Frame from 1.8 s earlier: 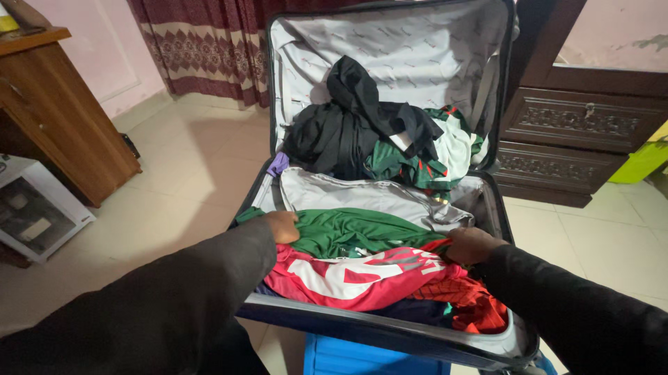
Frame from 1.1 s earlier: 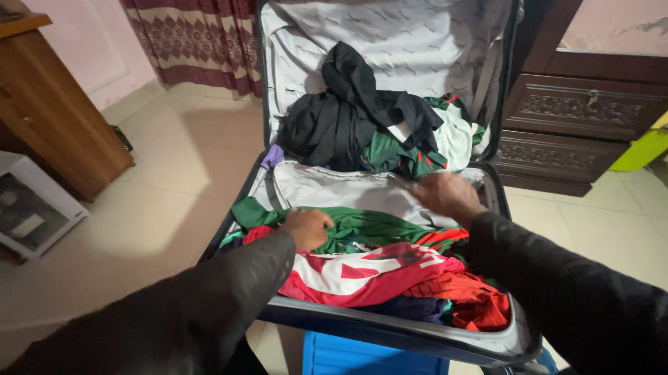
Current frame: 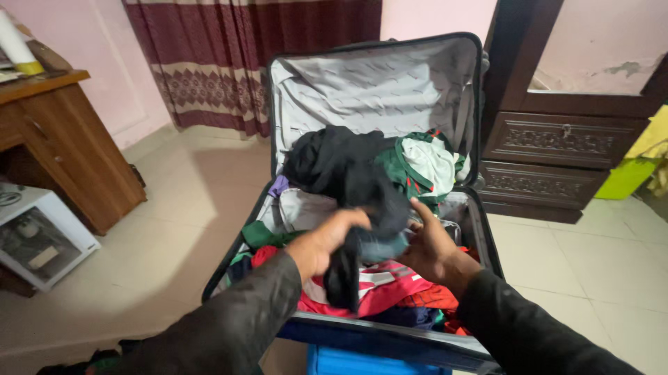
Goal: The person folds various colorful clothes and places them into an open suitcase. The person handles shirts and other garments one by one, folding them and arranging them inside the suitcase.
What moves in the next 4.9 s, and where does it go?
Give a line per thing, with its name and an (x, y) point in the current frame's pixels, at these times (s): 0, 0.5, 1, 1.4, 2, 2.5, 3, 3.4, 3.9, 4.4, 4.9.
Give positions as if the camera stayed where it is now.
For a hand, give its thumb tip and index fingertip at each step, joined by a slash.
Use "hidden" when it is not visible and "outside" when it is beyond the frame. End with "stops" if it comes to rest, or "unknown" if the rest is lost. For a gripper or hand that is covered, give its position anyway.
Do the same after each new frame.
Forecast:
dark blue hard-shell suitcase: (371, 195) (371, 195) (371, 195) (371, 195) (371, 195) (371, 195) (371, 195) (371, 195) (372, 195) (376, 209) (369, 208)
black garment with light blue trim: (371, 214) (362, 262) (381, 264) (376, 252) (374, 243) (374, 221) (352, 240) (349, 294) (351, 298) (349, 266) (345, 271)
left hand: (363, 219)/(374, 225) (327, 207)/(347, 218) (381, 198)/(389, 173) (394, 188)/(370, 178) (351, 140)/(363, 140) (303, 170)/(309, 163) (278, 248)/(271, 230) (257, 257)/(250, 275) (243, 290)/(212, 292) (222, 256)/(209, 249) (230, 270)/(218, 267)
right hand: (405, 212)/(390, 226) (375, 203)/(362, 219) (399, 183)/(382, 205) (413, 166)/(409, 156) (400, 185)/(372, 200) (398, 248)/(394, 245) (440, 250)/(429, 225) (459, 268)/(473, 250) (484, 301)/(485, 314) (503, 272)/(510, 275) (500, 272)/(505, 271)

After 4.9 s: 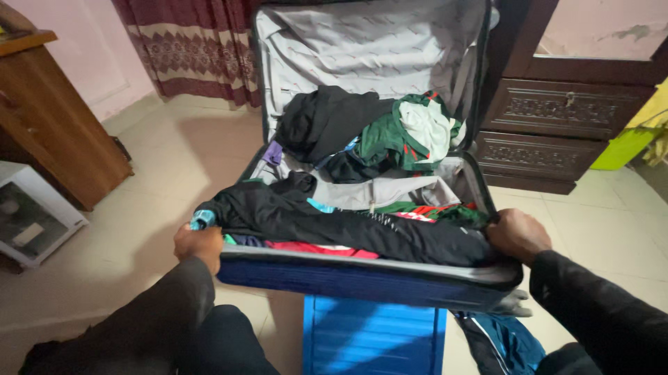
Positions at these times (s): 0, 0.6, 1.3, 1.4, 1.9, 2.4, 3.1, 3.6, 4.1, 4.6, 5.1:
dark blue hard-shell suitcase: (363, 165) (362, 159) (366, 160) (365, 160) (364, 157) (366, 147) stops
black garment with light blue trim: (339, 229) (340, 234) (333, 235) (332, 237) (330, 231) (338, 224) (379, 228) stops
green jersey with white lettering: (405, 135) (405, 135) (405, 135) (405, 135) (405, 135) (405, 135) (405, 135) (407, 123) (407, 122) (411, 156) (409, 239)
left hand: (220, 233)/(207, 231) (228, 234)/(213, 236) (234, 227)/(225, 240) (231, 233)/(216, 238) (241, 232)/(217, 221) (329, 246)/(314, 229) (360, 228)/(351, 213) (372, 221)/(365, 209) (365, 177)/(375, 186) (378, 130)/(392, 143) (417, 198)/(431, 207)
right hand: (493, 228)/(497, 227) (486, 228)/(497, 230) (408, 256)/(406, 236) (410, 254)/(408, 235) (414, 253)/(409, 229) (405, 234)/(405, 219) (395, 210)/(395, 197) (404, 157)/(404, 154) (421, 141)/(418, 148) (436, 181)/(419, 175) (428, 171)/(412, 162)

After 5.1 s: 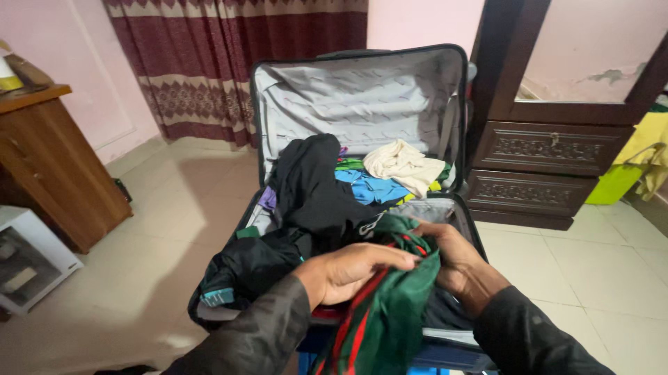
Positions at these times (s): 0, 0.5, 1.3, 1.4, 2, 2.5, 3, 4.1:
green jersey with white lettering: (391, 297) (380, 265) (338, 213) (324, 205) (341, 274) (337, 276) (337, 279) (343, 278)
left hand: (398, 253)/(415, 260) (373, 192)/(385, 198) (242, 79)/(252, 79) (215, 80)/(226, 77) (229, 259)/(217, 261) (215, 270)/(205, 277) (212, 287)/(207, 304) (222, 300)/(211, 305)
right hand: (410, 226)/(396, 216) (407, 211)/(396, 222) (398, 261)/(366, 275) (408, 269)/(373, 283) (422, 285)/(420, 246) (452, 282)/(448, 272) (423, 302)/(445, 265) (406, 351)/(400, 316)

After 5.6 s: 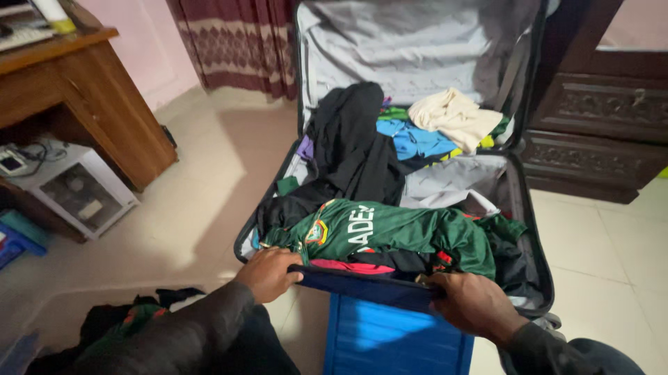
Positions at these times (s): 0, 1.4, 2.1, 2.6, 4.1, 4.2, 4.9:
dark blue hard-shell suitcase: (404, 158) (402, 141) (422, 144) (411, 105) (388, 131) (392, 132) (390, 140)
left hand: (300, 280)/(296, 272) (330, 258)/(328, 253) (341, 238)/(338, 235) (345, 233)/(338, 229) (341, 242)/(339, 236) (341, 239)/(342, 232) (345, 235)/(344, 230)
right hand: (433, 307)/(426, 284) (502, 265)/(501, 253) (571, 276)/(600, 260) (516, 157)/(531, 150) (406, 263)/(421, 248) (426, 247)/(415, 257) (419, 258)/(411, 266)

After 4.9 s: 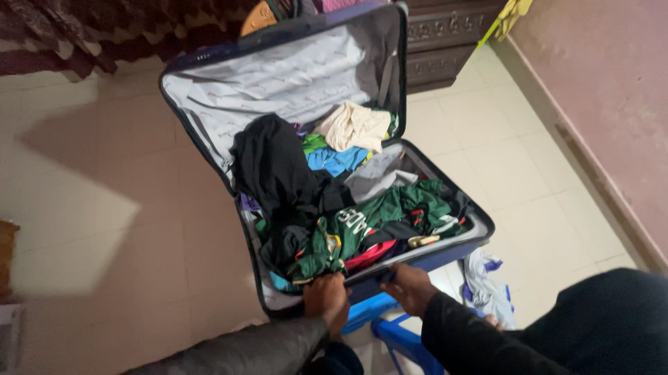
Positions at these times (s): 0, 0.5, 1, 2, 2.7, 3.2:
dark blue hard-shell suitcase: (322, 171) (321, 171) (323, 169) (326, 170) (342, 181) (334, 179)
left hand: (348, 287)/(343, 282) (350, 291)/(345, 289) (354, 294)/(347, 290) (342, 301)/(333, 299) (356, 299)/(349, 299) (359, 303)/(352, 301)
right hand: (391, 266)/(388, 272) (390, 266)/(388, 271) (392, 283)/(390, 275) (392, 304)/(383, 269) (390, 296)/(388, 282) (392, 312)/(390, 267)

